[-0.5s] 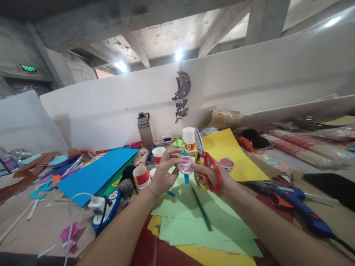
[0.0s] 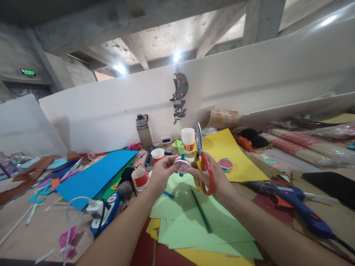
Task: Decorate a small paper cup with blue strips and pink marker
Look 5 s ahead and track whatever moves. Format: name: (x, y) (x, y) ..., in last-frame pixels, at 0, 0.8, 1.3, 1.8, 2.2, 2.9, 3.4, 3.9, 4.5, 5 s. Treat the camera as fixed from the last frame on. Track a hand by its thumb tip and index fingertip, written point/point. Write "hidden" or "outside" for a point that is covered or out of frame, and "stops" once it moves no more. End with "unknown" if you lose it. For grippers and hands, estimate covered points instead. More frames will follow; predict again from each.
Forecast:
small cut-down paper cup with blue strips: (183, 165) (183, 165) (182, 164) (184, 164) (185, 166) (187, 163) (166, 152) (158, 149) (160, 149) (161, 149)
scissors with red and yellow handles: (201, 157) (202, 158) (197, 159) (200, 159) (202, 158) (205, 160) (200, 159) (187, 173) stops
left hand: (180, 164)/(181, 158) (185, 169)/(184, 160) (183, 168)/(183, 161) (193, 175)/(183, 155) (186, 173)/(191, 158) (189, 174)/(189, 162) (166, 155)/(166, 148) (156, 152)/(156, 148) (159, 153)/(159, 148) (160, 153)/(159, 148)
right hand: (187, 168)/(194, 158) (187, 170)/(194, 152) (188, 168)/(193, 152) (189, 166)/(196, 153) (193, 161)/(196, 154) (194, 159)/(198, 158) (193, 158)/(194, 157) (183, 175)/(186, 183) (182, 177)/(189, 188) (183, 176)/(190, 189)

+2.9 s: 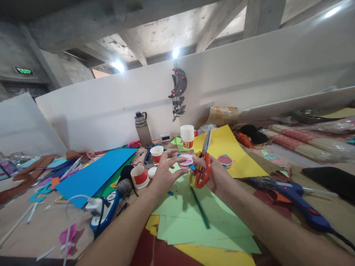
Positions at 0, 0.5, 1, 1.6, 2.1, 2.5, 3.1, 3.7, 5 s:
small cut-down paper cup with blue strips: (185, 160) (165, 150) (156, 146) (158, 147) stops
scissors with red and yellow handles: (203, 157) (199, 156) (186, 170) stops
left hand: (188, 171)/(187, 159) (164, 153)/(165, 146) (155, 149)/(154, 145) stops
right hand: (192, 156)/(196, 155) (192, 155)/(192, 154) (182, 172)/(184, 180) (180, 174)/(187, 185) (181, 173)/(189, 186) (180, 174)/(185, 185) (180, 175)/(187, 186) (179, 177)/(188, 184) (182, 174)/(183, 184)

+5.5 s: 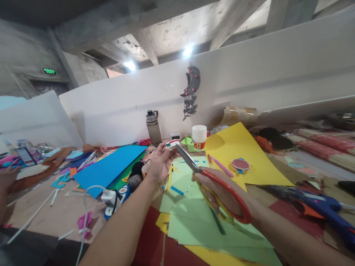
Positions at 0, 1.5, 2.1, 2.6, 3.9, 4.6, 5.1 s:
small cut-down paper cup with blue strips: (172, 144) (171, 145) (173, 149) (195, 161) (172, 146) (171, 144) (167, 144)
left hand: (168, 148)/(168, 144) (169, 148)/(168, 145) (170, 146)/(171, 146) (195, 160)/(197, 160) (171, 148)/(172, 143) (169, 147)/(169, 143) (161, 145)/(164, 142)
right hand: (196, 173)/(195, 184) (195, 173)/(204, 184) (198, 173)/(198, 163) unknown

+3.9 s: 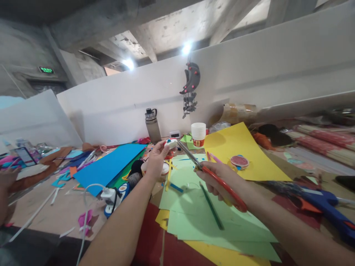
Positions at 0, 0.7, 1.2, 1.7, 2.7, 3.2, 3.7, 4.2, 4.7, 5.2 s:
small cut-down paper cup with blue strips: (171, 143) (170, 142) (165, 142) (169, 143) (171, 143) (170, 143) (167, 145) (169, 149) stops
left hand: (169, 146)/(170, 141) (168, 145)/(167, 141) (159, 143)/(163, 140) (164, 145)/(165, 141) (167, 146)/(167, 141) (167, 147)/(167, 142) (161, 143)/(164, 140) (165, 143)/(169, 144) stops
right hand: (196, 171)/(197, 176) (195, 170)/(201, 178) (195, 169)/(205, 182) (194, 171)/(201, 183) (196, 169)/(201, 185) (193, 171)/(202, 187) (193, 177)/(194, 177) (207, 170)/(201, 161) stops

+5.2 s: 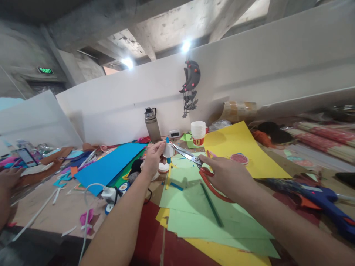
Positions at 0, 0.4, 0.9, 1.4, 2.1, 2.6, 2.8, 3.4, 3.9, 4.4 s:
small cut-down paper cup with blue strips: (169, 150) (169, 150) (169, 151) (174, 147) (167, 145) (169, 149) (167, 149) (165, 149) (165, 148) (190, 157)
scissors with red and yellow handles: (200, 163) (200, 163) (200, 164) (204, 162) (203, 162) (201, 164) (200, 165) (198, 165) (201, 164) (217, 148)
left hand: (165, 143)/(169, 142) (166, 144)/(170, 142) (166, 144)/(171, 143) (169, 145)/(171, 140) (161, 141)/(166, 141) (165, 143)/(169, 143) (164, 142)/(168, 145) (163, 142)/(167, 144) (170, 146)/(167, 139) (193, 158)/(194, 149)
right hand: (206, 168)/(200, 158) (208, 168)/(201, 161) (210, 169)/(201, 162) (204, 163)/(198, 155) (203, 165)/(199, 159) (204, 170)/(201, 160) (203, 170)/(199, 159) (204, 172)/(199, 162) (200, 168)/(195, 162) (204, 156)/(209, 146)

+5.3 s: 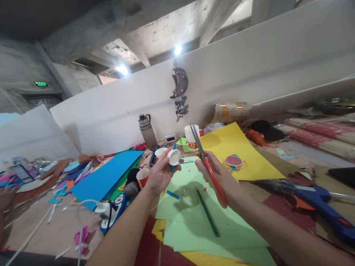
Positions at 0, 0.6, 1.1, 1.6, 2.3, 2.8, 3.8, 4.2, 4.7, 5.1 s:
small cut-down paper cup with blue strips: (174, 157) (163, 152) stops
scissors with red and yellow handles: (204, 160) (194, 175) (193, 177) (192, 178) stops
left hand: (169, 156)/(175, 149) (159, 154)/(162, 148) (160, 156)/(164, 148) (161, 155)/(164, 149) (162, 155)/(165, 149) (160, 155)/(163, 150) (161, 153)/(162, 148) stops
right hand: (194, 161)/(193, 153) (185, 178)/(186, 181) (183, 182)/(187, 185) (183, 183)/(188, 186) (184, 183)/(189, 187) (185, 185)/(190, 191) (182, 183)/(189, 187) (183, 182)/(191, 189) stops

